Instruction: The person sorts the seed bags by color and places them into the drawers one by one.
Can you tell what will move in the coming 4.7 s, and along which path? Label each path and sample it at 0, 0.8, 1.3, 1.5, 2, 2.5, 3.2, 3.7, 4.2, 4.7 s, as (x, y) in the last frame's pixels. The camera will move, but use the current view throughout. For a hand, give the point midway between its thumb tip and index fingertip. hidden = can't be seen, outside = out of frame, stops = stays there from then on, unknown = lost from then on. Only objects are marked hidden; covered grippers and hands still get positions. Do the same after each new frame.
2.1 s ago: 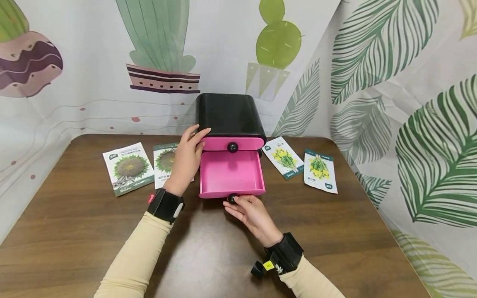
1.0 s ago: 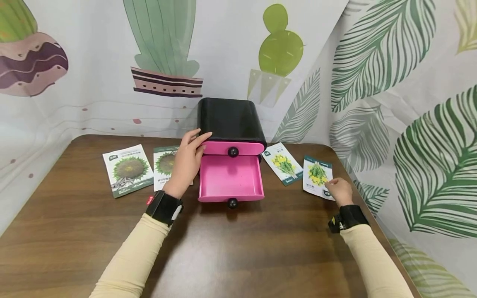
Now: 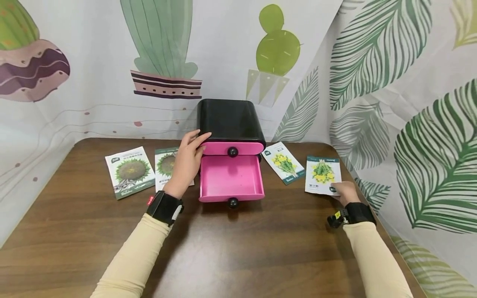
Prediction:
yellow flower seed packet with green top: (323, 175) (287, 182) (254, 196) (246, 194) (235, 183) (232, 173) (228, 172) stops
left hand: (204, 140) (197, 147) (218, 188) (223, 196) (217, 191) (213, 184) (209, 171) (211, 190) (223, 220) (232, 210)
right hand: (329, 185) (299, 187) (266, 201) (258, 199) (246, 186) (242, 177) (239, 179) (234, 181) (275, 169) (301, 169)

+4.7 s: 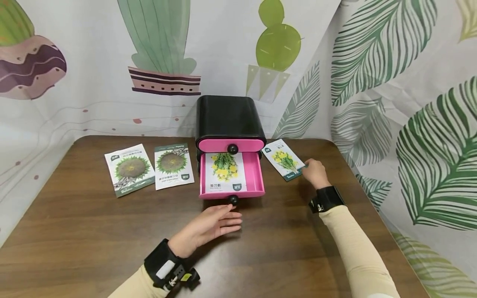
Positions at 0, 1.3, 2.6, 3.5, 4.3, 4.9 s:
yellow flower seed packet with green bottom: (284, 160) (287, 163) (266, 192) (237, 175) (232, 171) (230, 173)
left hand: (232, 208) (232, 201) (234, 209) (224, 186) (213, 172) (217, 170)
right hand: (302, 166) (296, 172) (279, 191) (247, 178) (241, 171) (236, 177)

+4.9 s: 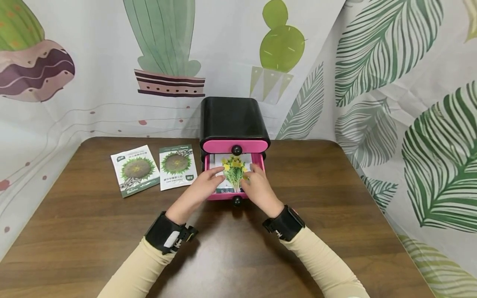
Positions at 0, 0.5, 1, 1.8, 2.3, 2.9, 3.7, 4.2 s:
pink middle drawer: (233, 195) (233, 195) (236, 191) (236, 183) (235, 180) (234, 166) (231, 160) (215, 161)
left hand: (221, 171) (203, 147) (210, 135) (211, 134) unknown
right hand: (240, 178) (250, 196) (234, 203) (231, 191) (231, 187) (230, 171) (227, 164) (230, 151)

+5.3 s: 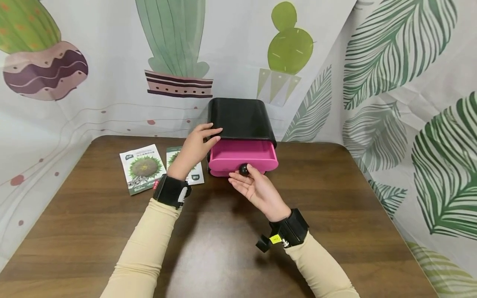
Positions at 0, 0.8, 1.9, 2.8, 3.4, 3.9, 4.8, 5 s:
pink top drawer: (243, 157) (244, 166) (243, 169) (238, 171) stops
sunflower seed packet with green top: (175, 161) (175, 161) (175, 161) (175, 161) (175, 161) (177, 166) (175, 171) (170, 174)
left hand: (217, 134) (218, 134) (217, 134) (163, 163) (168, 178) (168, 179) (155, 173) (154, 174)
right hand: (240, 167) (239, 184) (232, 193) (196, 192) (195, 181) (198, 179) (191, 182) (188, 187)

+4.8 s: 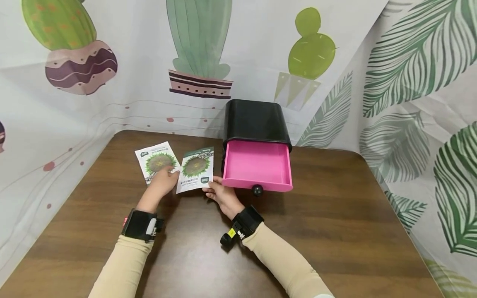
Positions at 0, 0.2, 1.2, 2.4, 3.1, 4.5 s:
sunflower seed packet with green top: (196, 169) (191, 171) (204, 179) (256, 162) stops
left hand: (172, 169) (170, 170) (185, 175) (237, 163) (241, 165) (172, 149)
right hand: (205, 180) (202, 184) (212, 179) (267, 162) (259, 164) (219, 178)

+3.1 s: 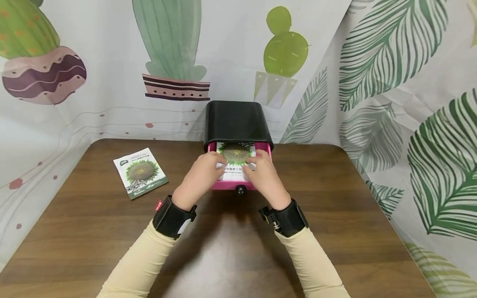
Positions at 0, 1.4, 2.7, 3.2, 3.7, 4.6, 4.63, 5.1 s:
sunflower seed packet with green bottom: (141, 173) (141, 173) (143, 172) (149, 175) (154, 183) (187, 185) (192, 185) (227, 176)
left hand: (222, 167) (150, 154) (137, 172) (132, 172) (137, 177) (166, 179) (169, 180) (201, 186)
right hand: (241, 164) (198, 182) (179, 201) (182, 199) (176, 198) (205, 187) (208, 187) (241, 179)

